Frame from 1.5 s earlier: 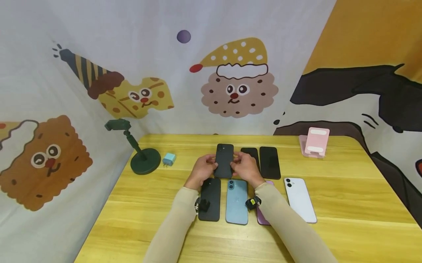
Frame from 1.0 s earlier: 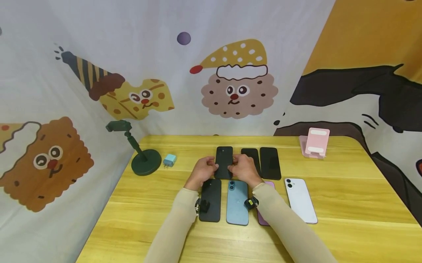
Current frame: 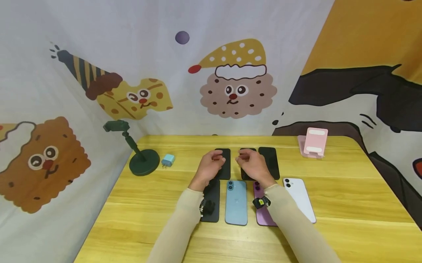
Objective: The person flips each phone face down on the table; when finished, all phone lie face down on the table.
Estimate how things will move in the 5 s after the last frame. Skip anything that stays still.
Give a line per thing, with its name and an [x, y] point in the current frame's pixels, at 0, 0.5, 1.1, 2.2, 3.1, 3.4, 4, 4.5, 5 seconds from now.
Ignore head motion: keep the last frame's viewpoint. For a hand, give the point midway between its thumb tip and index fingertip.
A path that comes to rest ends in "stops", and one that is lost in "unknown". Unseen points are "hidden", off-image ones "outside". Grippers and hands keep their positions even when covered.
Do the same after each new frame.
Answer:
left hand: [225, 156] [240, 160] [244, 159] [239, 156] [249, 156] [254, 156] [250, 156] [245, 156] [243, 156]
right hand: [239, 155] [254, 153] [255, 153] [250, 157] [251, 155] [252, 154] [256, 153] [254, 151] [257, 152]

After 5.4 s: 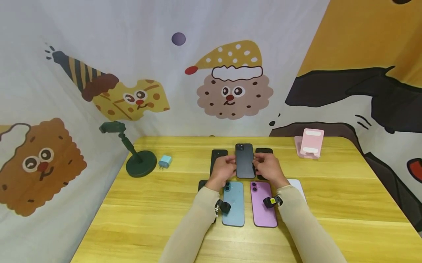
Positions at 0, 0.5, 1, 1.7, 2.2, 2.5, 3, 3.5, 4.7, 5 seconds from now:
left hand: [238, 161] [237, 162] [238, 161] [242, 157] [254, 158] [261, 159] [264, 161] [266, 159] [269, 159] [272, 159]
right hand: [255, 157] [253, 160] [253, 162] [257, 157] [265, 156] [270, 156] [273, 159] [274, 160] [270, 155] [270, 155]

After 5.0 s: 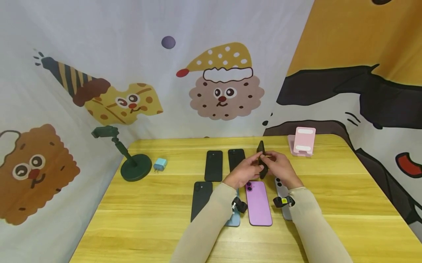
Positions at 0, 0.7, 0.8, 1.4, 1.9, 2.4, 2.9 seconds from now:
left hand: [265, 159] [261, 159] stops
right hand: [264, 154] [271, 154] [271, 153] [269, 151] [271, 152] [272, 155] [273, 159]

